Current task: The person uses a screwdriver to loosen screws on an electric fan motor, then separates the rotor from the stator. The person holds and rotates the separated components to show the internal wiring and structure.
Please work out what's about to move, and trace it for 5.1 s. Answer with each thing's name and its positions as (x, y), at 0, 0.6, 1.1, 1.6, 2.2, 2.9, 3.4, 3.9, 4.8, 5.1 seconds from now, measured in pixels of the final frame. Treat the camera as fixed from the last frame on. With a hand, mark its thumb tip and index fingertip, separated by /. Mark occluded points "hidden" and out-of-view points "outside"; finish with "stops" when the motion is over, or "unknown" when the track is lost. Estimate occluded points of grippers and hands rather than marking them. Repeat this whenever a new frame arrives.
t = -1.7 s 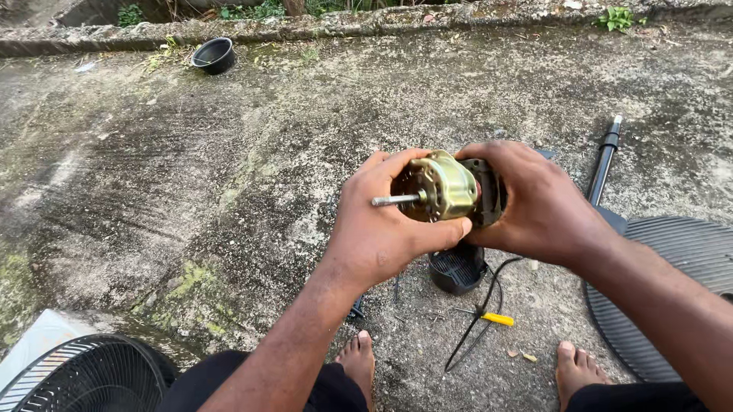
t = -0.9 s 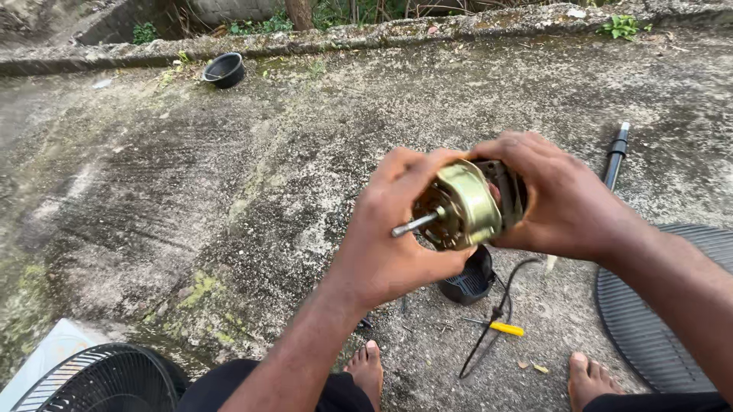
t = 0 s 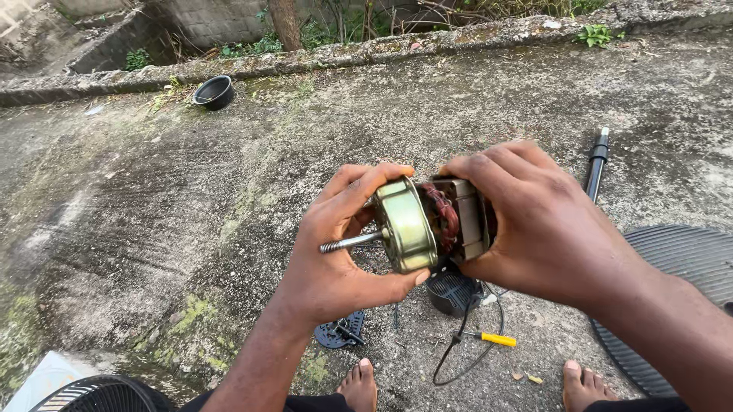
electric fan motor with brass-colored housing: (435, 222) (440, 197) (457, 179) (466, 175) (481, 160) (469, 169) (462, 174) (424, 140) (508, 171) (494, 172)
left hand: (418, 278)/(410, 173) (412, 226)/(377, 135) (300, 145)/(381, 151) (351, 155)/(335, 150) (355, 155)/(339, 148) (330, 156)/(355, 147) (363, 187)/(350, 149) (279, 117)/(282, 118) (484, 196)/(456, 157) (492, 205)/(461, 150)
right hand: (459, 255)/(455, 170) (438, 253)/(456, 192) (440, 217)/(454, 192) (438, 210)/(447, 183) (453, 197)/(469, 167) (413, 229)/(438, 193) (438, 215)/(458, 181) (404, 176)/(422, 149) (482, 214)/(503, 161) (473, 216)/(492, 162)

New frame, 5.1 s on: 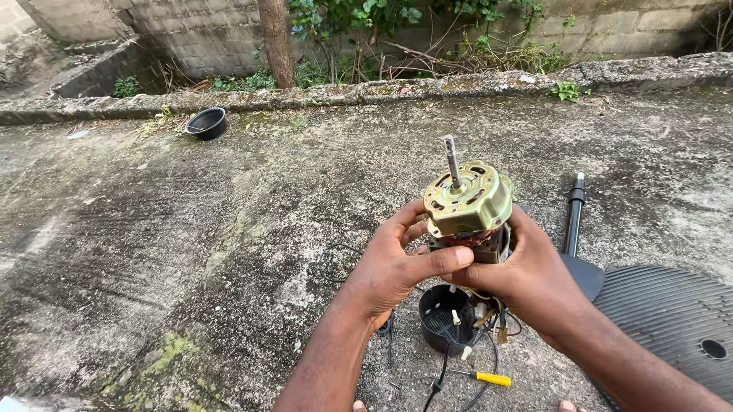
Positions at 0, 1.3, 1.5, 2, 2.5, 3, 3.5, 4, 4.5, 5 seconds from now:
electric fan motor with brass-colored housing: (470, 225) (477, 217) (470, 217) (464, 212) (458, 213) (455, 216) (436, 233) (419, 253) (429, 254) (429, 250)
left hand: (467, 260)/(439, 201) (463, 271)/(412, 170) (455, 258)/(407, 178) (442, 260)/(419, 190) (446, 250)/(423, 193) (446, 251)/(416, 207) (465, 269)/(455, 227) (447, 273)/(441, 256) (455, 277)/(437, 257) (455, 275)/(429, 256)
right hand: (449, 267)/(468, 214) (452, 254)/(495, 191) (455, 243)/(496, 177) (469, 222)/(496, 166) (458, 239)/(488, 171) (452, 260)/(478, 193) (433, 282)/(471, 196) (459, 284)/(447, 229) (448, 295)/(440, 225) (439, 294)/(426, 242)

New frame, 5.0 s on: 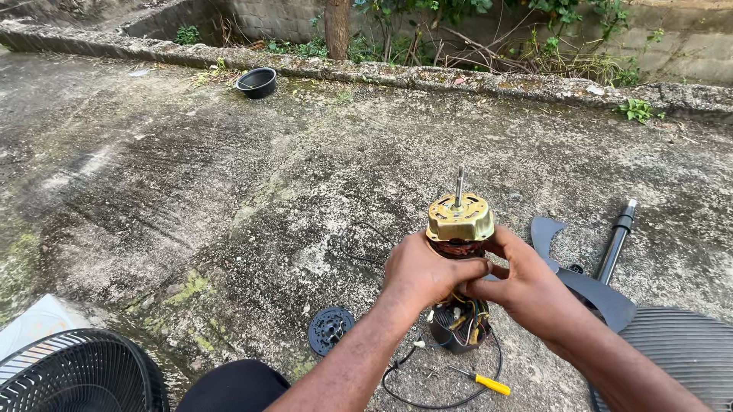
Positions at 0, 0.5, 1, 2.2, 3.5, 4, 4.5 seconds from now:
electric fan motor with brass-colored housing: (460, 244) (458, 239) (469, 250) (415, 206) (400, 189) (411, 211) (419, 217)
left hand: (482, 274)/(459, 250) (481, 270)/(460, 242) (484, 299)/(482, 237) (416, 206)/(428, 206) (389, 192)/(415, 182) (417, 195)/(424, 220) (418, 191)/(437, 224)
right hand: (463, 289)/(459, 235) (482, 283)/(474, 223) (518, 229)/(513, 239) (479, 241)/(472, 248) (473, 234)/(468, 223) (481, 227)/(464, 230) (494, 220)/(476, 227)

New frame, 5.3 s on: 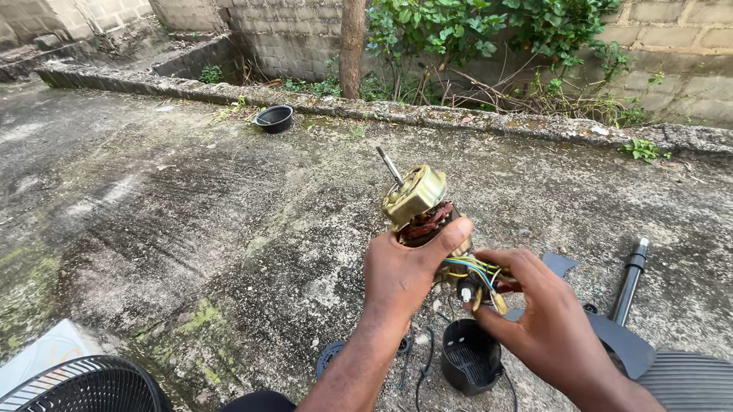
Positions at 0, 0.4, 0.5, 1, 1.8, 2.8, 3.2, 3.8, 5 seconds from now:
electric fan motor with brass-colored housing: (432, 224) (432, 226) (432, 225) (458, 240) (446, 242) (430, 234) (439, 224) (547, 244) (631, 279)
left hand: (463, 229)/(448, 221) (442, 221)/(443, 219) (437, 222)/(441, 216) (434, 235)/(470, 227) (428, 214)/(461, 242) (389, 207)/(447, 229) (437, 218)/(447, 217) (521, 276)/(500, 215) (605, 349)/(548, 231)
right hand: (474, 314)/(478, 248) (494, 302)/(482, 244) (487, 312)/(478, 250) (519, 276)/(514, 255) (531, 254)/(517, 255) (464, 306)/(461, 295) (530, 261)/(493, 270) (572, 283)/(517, 272) (597, 290)/(541, 279)

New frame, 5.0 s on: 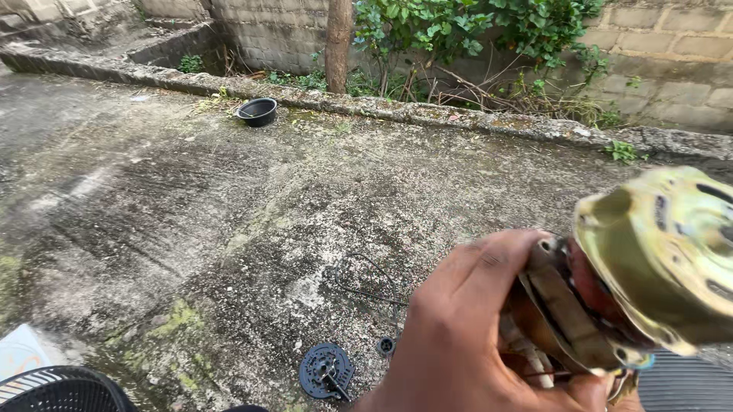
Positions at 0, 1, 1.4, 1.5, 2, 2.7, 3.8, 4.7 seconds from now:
electric fan motor with brass-colored housing: (619, 292) (637, 335) (568, 271) (543, 259) (481, 246) (438, 227) (438, 235) (466, 240)
left hand: (598, 372)/(538, 245) (591, 359)/(556, 274) (556, 352)/(517, 239) (533, 334)/(511, 243) (484, 281)/(472, 238) (442, 247)/(444, 222) (430, 247)/(430, 216) (473, 256)/(468, 226)
right hand: (581, 300)/(525, 287) (575, 308)/(524, 295) (562, 309)/(514, 298) (557, 309)/(510, 298) (511, 293)/(484, 283) (470, 262)/(461, 246) (477, 267)/(477, 240) (513, 272)/(499, 244)

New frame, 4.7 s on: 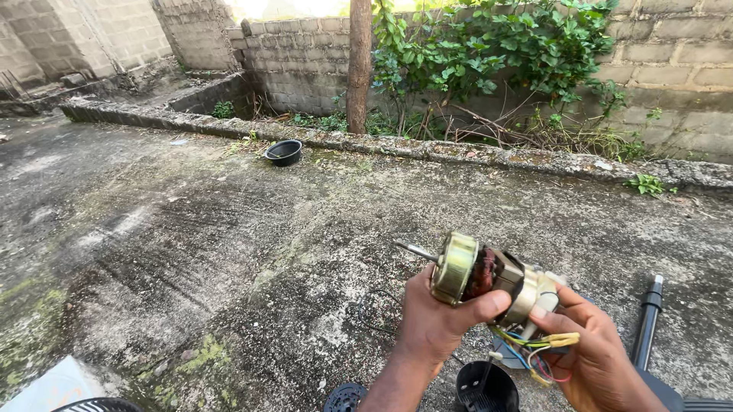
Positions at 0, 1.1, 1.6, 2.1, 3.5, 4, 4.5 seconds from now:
electric fan motor with brass-colored housing: (493, 280) (490, 281) (482, 286) (504, 291) (509, 285) (504, 300) (508, 292)
left hand: (502, 300)/(495, 268) (492, 301)/(453, 243) (477, 295)/(449, 253) (510, 307)/(483, 269) (499, 307)/(486, 264) (475, 294)/(493, 298) (494, 309)/(495, 280)
right hand: (541, 313)/(525, 284) (543, 313)/(530, 283) (529, 306)/(527, 285) (565, 298)/(548, 274) (568, 301)/(550, 263) (555, 315)/(552, 271) (565, 308)/(559, 269)

